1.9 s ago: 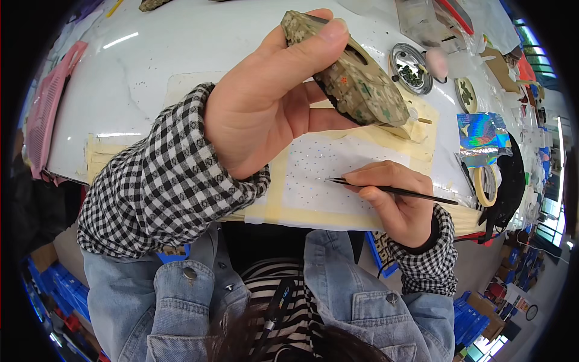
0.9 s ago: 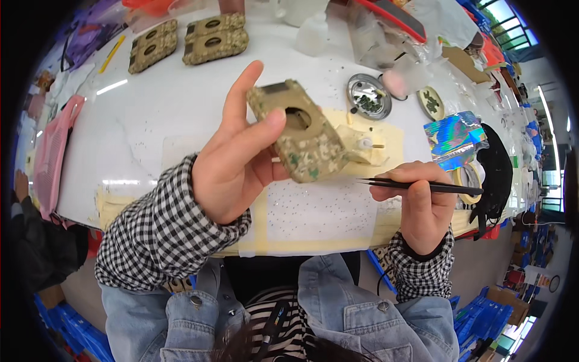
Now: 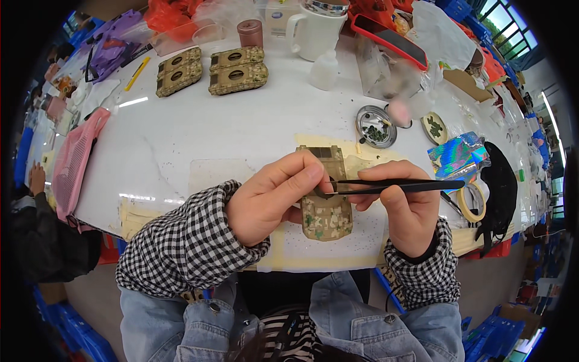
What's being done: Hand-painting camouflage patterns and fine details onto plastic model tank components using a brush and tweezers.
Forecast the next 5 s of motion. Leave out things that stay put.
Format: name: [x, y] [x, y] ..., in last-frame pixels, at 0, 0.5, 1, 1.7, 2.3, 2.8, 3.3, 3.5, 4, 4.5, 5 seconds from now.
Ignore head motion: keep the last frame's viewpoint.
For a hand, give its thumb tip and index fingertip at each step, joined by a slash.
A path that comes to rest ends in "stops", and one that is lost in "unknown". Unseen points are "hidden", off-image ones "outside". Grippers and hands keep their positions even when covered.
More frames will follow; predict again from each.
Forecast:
camouflage model tank hull: [325, 195] [324, 202] [321, 199] [321, 201] [320, 202] [319, 185] [317, 179] stops
black tweezers: [398, 186] [392, 189] [400, 188] [400, 178] [399, 178] [407, 204] [392, 222] [389, 223] [385, 225] stops
left hand: [312, 165]/[324, 188] [312, 168]/[319, 196] [314, 171]/[320, 197] [319, 180]/[327, 195] [319, 182]/[327, 196] [303, 182]/[327, 156] [300, 190]/[324, 142] [299, 191]/[322, 142] [297, 187]/[322, 142] [299, 186]/[321, 142] [309, 185]/[322, 143]
right hand: [380, 191]/[365, 173] [371, 196]/[357, 176] [393, 185]/[368, 173] [395, 168]/[367, 172] [393, 168]/[365, 172] [387, 204]/[368, 192] [351, 226]/[346, 202] [347, 226]/[343, 202] [342, 228]/[340, 202] unknown

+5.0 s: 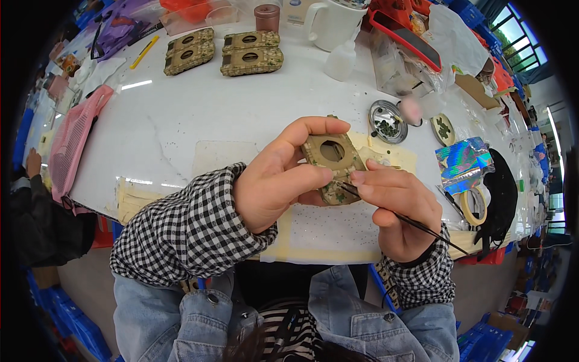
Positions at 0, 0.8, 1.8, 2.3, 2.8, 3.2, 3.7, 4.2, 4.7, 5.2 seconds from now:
black tweezers: [404, 218] [419, 207] [408, 212] [407, 213] [404, 218] [404, 218] [410, 214] [407, 217] stops
left hand: [330, 170]/[342, 130] [328, 171]/[342, 127] [322, 166]/[341, 127] [324, 172]/[342, 129] [330, 173]/[342, 131] [331, 172]/[343, 131] [330, 169]/[344, 129] [323, 177]/[341, 128] [325, 175]/[343, 129] [324, 180]/[342, 130]
right hand: [358, 224]/[362, 190] [387, 215]/[379, 182] [367, 215]/[366, 188] [364, 215]/[365, 188] [358, 219]/[361, 191] [358, 221]/[362, 190] [370, 218]/[368, 189] [363, 219]/[365, 192] [359, 220]/[361, 191] [359, 221]/[361, 192]

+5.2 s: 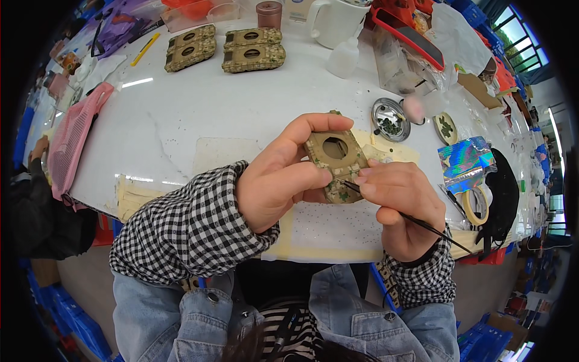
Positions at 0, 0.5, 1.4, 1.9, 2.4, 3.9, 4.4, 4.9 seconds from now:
black tweezers: [407, 217] [407, 216] [408, 216] [407, 216] [410, 214] [424, 213] [413, 206] [411, 207]
left hand: [326, 176]/[344, 126] [326, 177]/[344, 125] [331, 169]/[345, 127] [329, 167]/[345, 127] [328, 159]/[345, 125] [322, 152]/[342, 119] [328, 155]/[341, 116] [327, 158]/[341, 116]
right hand: [362, 219]/[365, 190] [362, 219]/[365, 190] [365, 216]/[365, 188] [363, 217]/[365, 190] [370, 221]/[371, 187] [378, 217]/[376, 177] [360, 205]/[363, 177] [360, 205]/[360, 176]

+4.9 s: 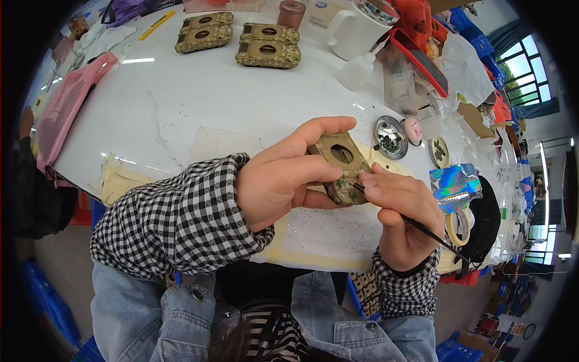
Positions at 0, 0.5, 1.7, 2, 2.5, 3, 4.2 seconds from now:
camouflage model tank hull: [344, 167] [343, 166] [333, 172] [330, 175] [327, 184] [331, 191] [337, 184]
black tweezers: [413, 223] [412, 222] [435, 219] [410, 207] [440, 234] [399, 210] [434, 221]
small wooden applicator stick: hidden hidden [393, 182] [391, 180] [407, 208] [360, 198] [401, 197]
left hand: [340, 167]/[353, 128] [340, 167]/[352, 127] [324, 135]/[348, 135] [321, 126]/[352, 146] [325, 121]/[356, 157] [332, 134]/[357, 161] [319, 112]/[355, 148]
right hand: [364, 215]/[369, 188] [365, 213]/[369, 188] [416, 190]/[423, 178] [395, 188]/[404, 177] [401, 208]/[419, 196] [356, 200]/[369, 186] [404, 194]/[407, 184]

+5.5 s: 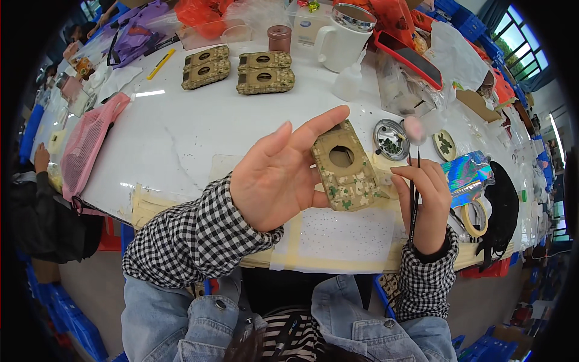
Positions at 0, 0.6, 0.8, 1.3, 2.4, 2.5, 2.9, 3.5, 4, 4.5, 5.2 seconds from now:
camouflage model tank hull: [345, 167] [343, 168] [342, 170] [344, 167] [350, 175] [349, 176] [350, 176] [350, 175] [340, 164] [334, 163] [333, 164]
black tweezers: [414, 195] [418, 201] [421, 202] [421, 199] [419, 200] [418, 200] [416, 200] [447, 200] [422, 201] [432, 238] [429, 224]
small wooden applicator stick: hidden [391, 176] [394, 178] [393, 174] [381, 179] [379, 179] [379, 179] [416, 177] [393, 178] stops
left hand: [284, 113]/[342, 115] [322, 152]/[343, 121] [329, 159]/[342, 125] [328, 152]/[339, 122] [336, 157]/[349, 137] [337, 158]/[348, 137] [337, 158]/[349, 137] [336, 159]/[349, 135] [324, 154]/[341, 138] [315, 152]/[335, 144] [310, 140]/[336, 143]
right hand: [398, 179]/[404, 170] [401, 183]/[405, 176] [403, 182]/[407, 175] [401, 181]/[407, 174] [383, 179]/[389, 171] [382, 179]/[387, 171] [380, 179]/[386, 170] [417, 175]/[417, 168] [405, 180]/[414, 165] [413, 237]/[414, 225] [415, 222]/[405, 222]

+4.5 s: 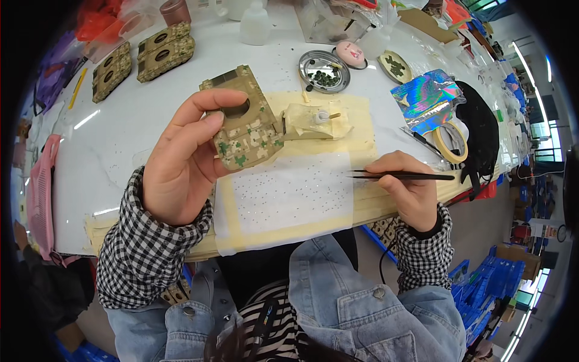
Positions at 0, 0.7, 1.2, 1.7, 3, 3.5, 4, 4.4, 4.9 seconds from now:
camouflage model tank hull: [241, 119] [240, 121] [241, 120] [242, 120] [257, 122] [260, 127] stops
black tweezers: [401, 176] [394, 160] [395, 160] [395, 160] [375, 121] [357, 119] [352, 122] stops
left hand: [211, 115]/[238, 97] [200, 104]/[239, 95] [199, 102]/[240, 96] [199, 102]/[240, 96] [229, 108]/[264, 87] [233, 112]/[268, 91] stops
right hand: [376, 179]/[374, 164] [375, 160]/[363, 163] [376, 161]/[364, 164] [376, 161]/[365, 164] [306, 148]/[295, 125] [293, 147]/[284, 127] [290, 149]/[281, 126] [290, 149]/[281, 126] [290, 145]/[281, 125]

